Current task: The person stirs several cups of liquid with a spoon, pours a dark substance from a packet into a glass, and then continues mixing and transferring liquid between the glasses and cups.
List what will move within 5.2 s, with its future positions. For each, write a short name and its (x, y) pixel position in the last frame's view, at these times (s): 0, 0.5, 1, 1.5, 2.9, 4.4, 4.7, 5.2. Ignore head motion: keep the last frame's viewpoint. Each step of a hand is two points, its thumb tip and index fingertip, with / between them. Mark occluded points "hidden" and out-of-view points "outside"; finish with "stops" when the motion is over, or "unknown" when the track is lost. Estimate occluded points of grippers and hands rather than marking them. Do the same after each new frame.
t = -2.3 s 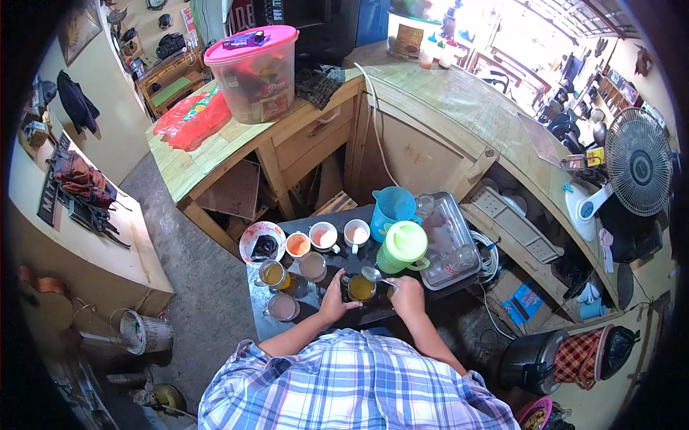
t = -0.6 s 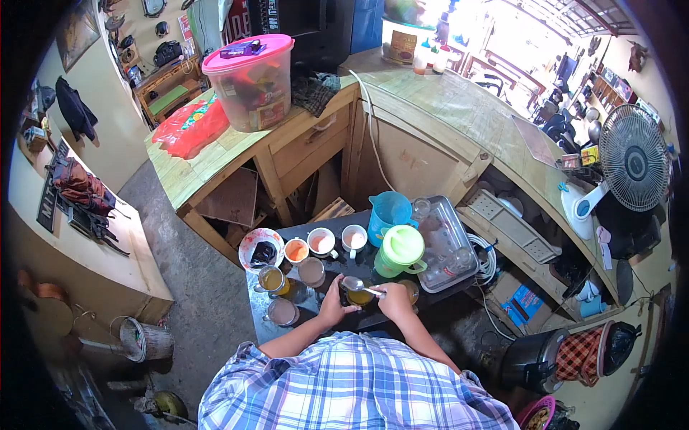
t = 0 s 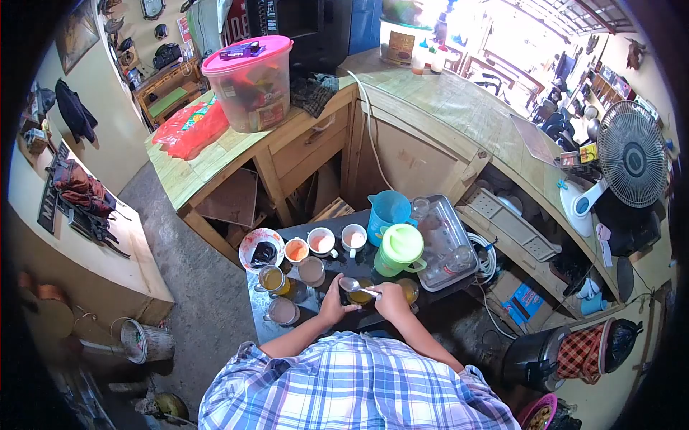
metal spoon: (361, 288) (390, 297) (378, 282) (385, 302) (355, 269) (381, 286) (362, 299) (403, 302)
glass mug of yellow drink: (358, 293) (359, 291) (358, 291) (359, 289) hidden (358, 291) (359, 289) (370, 285)
right hand: (379, 295)/(369, 289) (406, 303)/(395, 297) (391, 289)/(386, 282) (402, 309)/(392, 304) (359, 264)/(361, 265) (399, 291)/(391, 288) (384, 301)/(375, 298) (410, 310)/(407, 300)

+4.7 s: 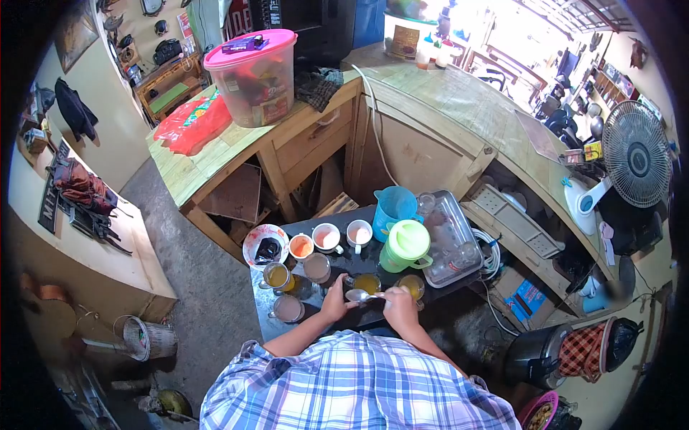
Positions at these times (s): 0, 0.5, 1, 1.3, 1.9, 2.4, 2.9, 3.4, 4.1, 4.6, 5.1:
metal spoon: (368, 296) (409, 299) (417, 287) (425, 294) (429, 295) (434, 298) (407, 285) (393, 285) (392, 286) (387, 285) (398, 286)
dark plastic packet: (267, 250) (267, 250) (268, 249) (268, 248) (273, 239) (272, 231) (287, 233) (351, 266) (351, 266) (319, 252) (270, 244)
left hand: (359, 303)/(346, 275) (368, 297)/(349, 267) (291, 255)/(296, 249) (259, 259)/(263, 236) (269, 240)/(265, 228) (268, 235)/(265, 227) (276, 227)/(286, 222) (362, 277)/(354, 259) (360, 276)/(354, 260) (328, 258)/(319, 245) (274, 246)/(263, 234)
right hand: (390, 298)/(381, 295) (417, 307)/(413, 297) (423, 304)/(419, 295) (431, 312)/(427, 303) (434, 312)/(431, 303) (437, 315)/(434, 306) (415, 302)/(410, 293) (404, 301)/(396, 293) (405, 304)/(397, 294) (403, 304)/(395, 295) (410, 306)/(404, 295)

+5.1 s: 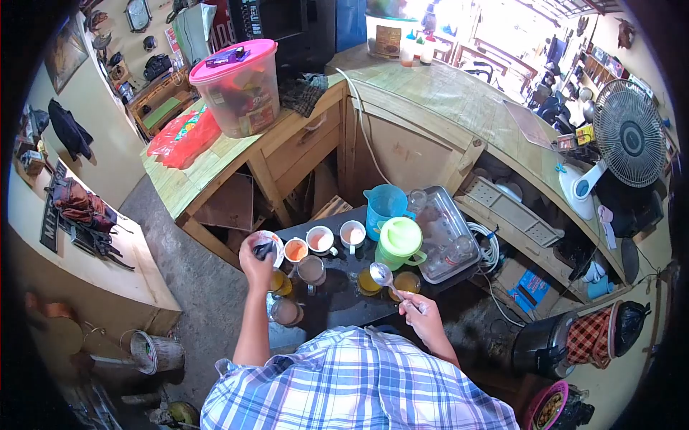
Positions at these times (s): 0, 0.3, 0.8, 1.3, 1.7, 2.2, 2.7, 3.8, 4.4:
metal spoon: (390, 284) (389, 284) (367, 299) (367, 307) (372, 310) (367, 308) (364, 305) (365, 306) (347, 298)
glass mug of brown drink: (311, 271) (311, 271) (322, 285) (346, 309) (344, 308) (338, 307) (338, 304) stops
left hand: (267, 252)/(256, 240) (329, 298)/(315, 285) (347, 321)/(337, 308) (341, 340)/(336, 333) (347, 323)/(337, 283) (346, 322)/(324, 287) (347, 319)/(319, 291) stops
right hand: (403, 303)/(397, 293) (402, 303)/(397, 294) (380, 311)/(373, 302) (380, 319)/(373, 310) (389, 321)/(380, 313) (384, 318)/(375, 310) (377, 314)/(368, 305) (375, 320)/(367, 308) (367, 307)/(356, 299)

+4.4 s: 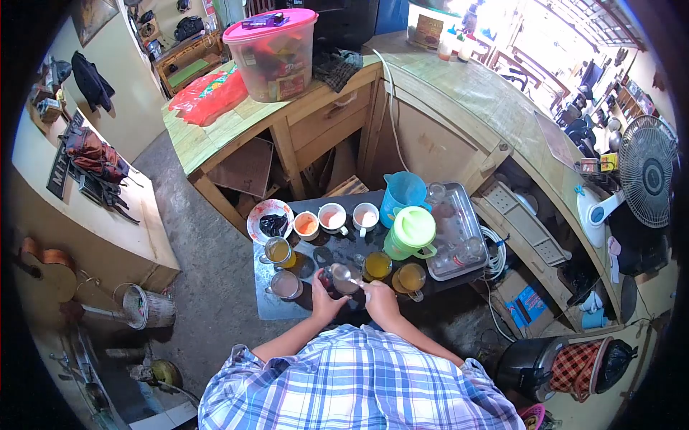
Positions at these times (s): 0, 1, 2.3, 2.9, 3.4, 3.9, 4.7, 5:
metal spoon: (351, 279) (344, 285) (357, 299) (384, 278) (405, 281) (433, 283) (420, 272) (403, 267)
dark plastic packet: (272, 225) (272, 225) (272, 225) (272, 225) (272, 225) (277, 223) (287, 216) (332, 246)
glass mug of brown drink: (337, 282) (346, 278) (346, 279) (343, 253) stops
left hand: (349, 297)/(322, 270) (349, 297)/(327, 260) (348, 297)/(327, 261) (351, 270)/(321, 242) (303, 240)/(283, 219) (269, 231)/(276, 214) (277, 221)/(285, 207) (317, 235)/(337, 233)
right hand: (370, 292)/(359, 282) (367, 290)/(357, 285) (377, 307)/(368, 298) (399, 292)/(393, 284) (415, 295)/(409, 287) (439, 305)/(434, 296) (428, 293)/(423, 283) (414, 287)/(408, 277)

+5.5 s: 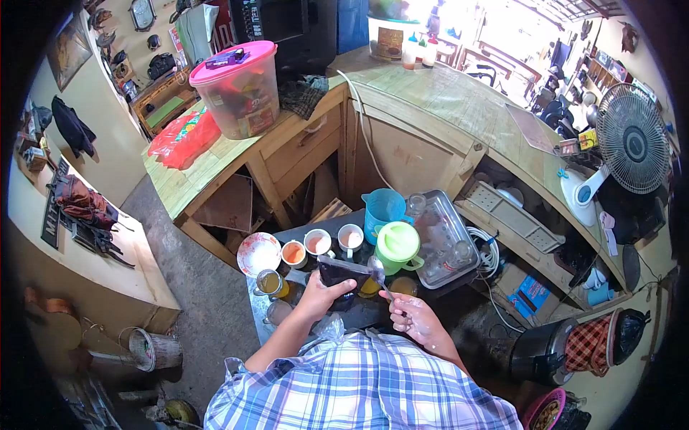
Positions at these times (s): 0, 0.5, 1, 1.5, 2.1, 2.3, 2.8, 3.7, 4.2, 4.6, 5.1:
metal spoon: (380, 279) (376, 282) (373, 287) (389, 283) (454, 276) (452, 277) (433, 272) (379, 283) (387, 290) (393, 290) (395, 290)
dark plastic packet: (342, 276) (343, 275) (335, 272) (319, 271) (253, 234) (262, 249) stops
glass mug of yellow drink: (271, 284) (271, 284) (271, 284) (271, 284) (271, 284) (271, 284) (271, 284) (290, 267) (356, 283) (360, 292) (363, 293)
left hand: (354, 282)/(348, 271) (354, 280)/(350, 271) (346, 273)/(342, 266) (332, 270)/(327, 263) (258, 234)/(252, 227) (259, 248)/(254, 236) (254, 283)/(257, 290) (264, 262)/(280, 270) (331, 269)/(342, 282) (338, 277)/(346, 289) (340, 277)/(350, 288)
right hand: (396, 302)/(381, 294) (391, 305)/(377, 297) (388, 309)/(375, 301) (406, 306)/(391, 300) (461, 299)/(449, 288) (460, 300)/(448, 290) (446, 293)/(434, 285) (398, 298)/(388, 290) (402, 304)/(396, 294) (410, 302)/(402, 296) (414, 303)/(406, 295)

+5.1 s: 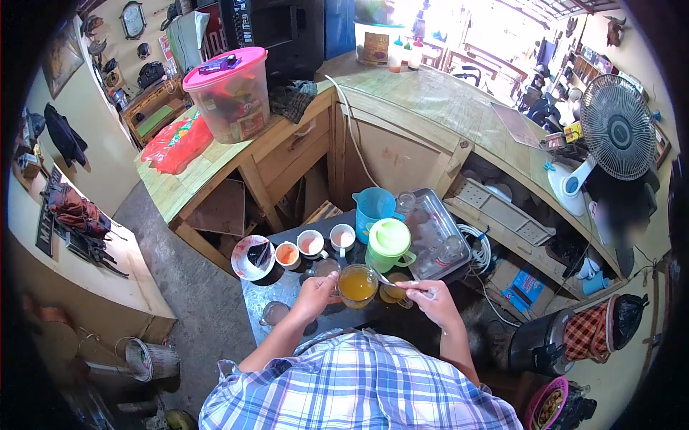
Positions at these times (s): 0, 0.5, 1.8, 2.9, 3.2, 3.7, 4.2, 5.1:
metal spoon: (389, 282) (387, 291) (404, 279) (377, 275) (407, 269) (409, 261) (378, 273) (369, 271)
glass mug of yellow drink: (357, 286) (350, 282) (367, 251) (368, 255) (364, 266) (372, 282) (384, 298) (371, 285)
left hand: (334, 272)/(345, 283) (328, 271)/(339, 281) (341, 261)/(352, 267) (340, 265)/(352, 266) (337, 270)/(350, 271) (343, 280)/(354, 278) (356, 292)/(366, 289) (339, 279)/(350, 289)
right hand: (408, 293)/(400, 286) (408, 301)/(399, 295) (400, 280)/(398, 270) (401, 289)/(393, 281) (423, 279)/(418, 274) (425, 262)/(416, 255) (398, 256)/(387, 256) (398, 261)/(386, 259)

